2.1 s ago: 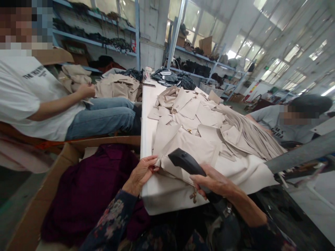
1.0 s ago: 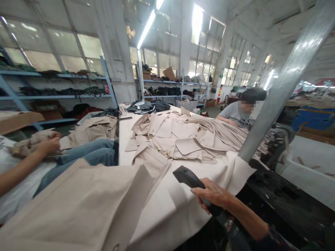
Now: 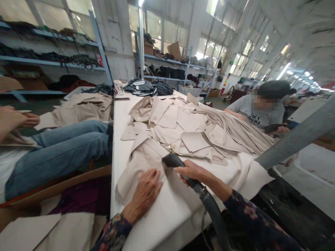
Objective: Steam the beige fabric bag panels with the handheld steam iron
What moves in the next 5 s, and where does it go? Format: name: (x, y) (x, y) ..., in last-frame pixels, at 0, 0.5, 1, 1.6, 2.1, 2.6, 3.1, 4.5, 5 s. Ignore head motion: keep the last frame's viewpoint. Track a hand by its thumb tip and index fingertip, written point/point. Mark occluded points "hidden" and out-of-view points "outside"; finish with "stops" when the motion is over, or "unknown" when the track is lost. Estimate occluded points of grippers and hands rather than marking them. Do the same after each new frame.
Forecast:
black handheld steam iron with hose: (180, 167) (190, 171) (198, 166) (185, 169) (177, 173) (173, 177) (203, 157) (185, 173) (182, 168)
beige fabric bag panel: (142, 166) (145, 173) (169, 194) (189, 215) outside outside hidden (122, 180) (118, 180)
left hand: (160, 182)/(161, 176) (162, 188)/(161, 183) (178, 204)/(182, 195) (153, 163)/(156, 165) (158, 172)/(162, 170) (158, 173)/(161, 171) (136, 144)/(145, 145) (154, 173)/(151, 163) (150, 169)/(151, 167)
right hand: (175, 170)/(180, 175) (186, 176)/(192, 182) (194, 173)/(198, 178) (185, 179)/(191, 189) (175, 181)/(182, 190) (169, 184)/(177, 192) (201, 167)/(207, 178) (185, 183)/(191, 191) (179, 178)/(185, 184)

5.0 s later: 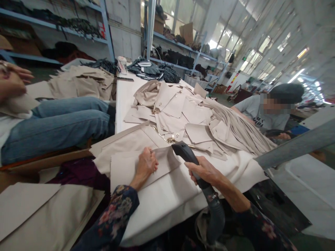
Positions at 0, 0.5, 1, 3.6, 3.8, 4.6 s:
black handheld steam iron with hose: (188, 156) (196, 143) (193, 163) (189, 164) (184, 155) (205, 152)
beige fabric bag panel: (135, 157) (134, 158) (134, 163) (151, 194) (148, 188) (157, 184)
left hand: (155, 153)/(155, 152) (156, 153)/(155, 152) (159, 153)/(157, 153) (181, 207)/(188, 211) (178, 204)/(185, 208) (159, 154)/(158, 162)
right hand: (184, 165)/(190, 172) (188, 149)/(192, 155) (189, 167)/(194, 174) (186, 172)/(193, 181) (178, 161)/(184, 167) (201, 161)/(204, 168)

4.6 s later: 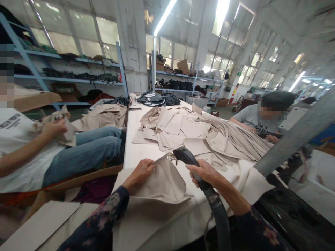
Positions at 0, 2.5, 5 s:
black handheld steam iron with hose: (189, 159) (164, 178) (168, 189)
beige fabric bag panel: (154, 192) outside hidden
beige fabric bag panel: (171, 124) (171, 124) (162, 176)
left hand: (156, 166)/(156, 173) (172, 187)/(170, 186) (182, 197)/(177, 201)
right hand: (186, 167)/(190, 173) (162, 174)/(158, 183) (186, 169)/(184, 163)

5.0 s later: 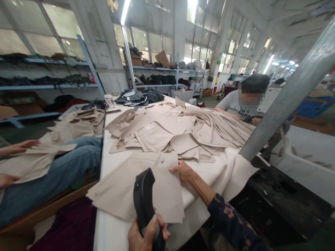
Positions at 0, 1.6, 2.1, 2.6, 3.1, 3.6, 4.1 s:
black handheld steam iron with hose: (145, 204) hidden hidden (147, 214) (173, 198) (169, 198) (167, 209)
beige fabric bag panel: (141, 187) (154, 179) (158, 184) (155, 187) (143, 218) (144, 225) (135, 234)
right hand: (170, 171)/(168, 165) (173, 163)/(171, 167) (173, 165)/(177, 164) (176, 164)/(175, 162) (181, 179)/(173, 175) (183, 182)/(174, 175) (178, 187)/(170, 179)

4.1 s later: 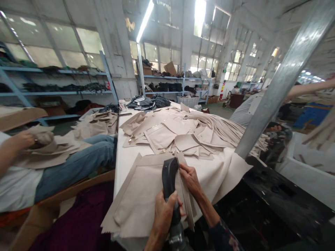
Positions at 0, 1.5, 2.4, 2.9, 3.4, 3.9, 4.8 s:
black handheld steam iron with hose: (170, 181) (143, 185) (129, 208) (127, 204) (143, 178) (124, 180) (134, 200)
beige fabric bag panel: (147, 195) (142, 202) (160, 161) (159, 159) (159, 162) (158, 165) (158, 170)
left hand: (178, 188)/(180, 199) (154, 187)/(158, 196) (143, 210)/(146, 220) (141, 204)/(144, 218) (152, 179)/(155, 189) (136, 179)/(137, 185) (144, 197)/(146, 206)
right hand: (179, 168)/(173, 162) (159, 175)/(163, 176) (177, 159)/(177, 152) (156, 165)/(156, 162) (156, 164)/(157, 169) (157, 164)/(156, 164) (156, 190)/(152, 192)

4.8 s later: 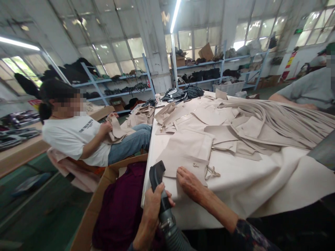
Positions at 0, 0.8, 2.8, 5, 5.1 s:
black handheld steam iron with hose: (157, 181) (161, 187) (157, 187) (150, 192) (153, 193)
beige fabric bag panel: (183, 159) (183, 160) (169, 160) (191, 159) (191, 162)
left hand: (166, 180)/(167, 190) (174, 196)/(177, 207) (169, 199)/(171, 209) (164, 204)/(167, 213) (165, 204)/(168, 214)
right hand: (180, 178)/(176, 178) (197, 163)/(198, 165) (197, 172)/(191, 172) (228, 150)/(225, 159) (228, 167)/(229, 176)

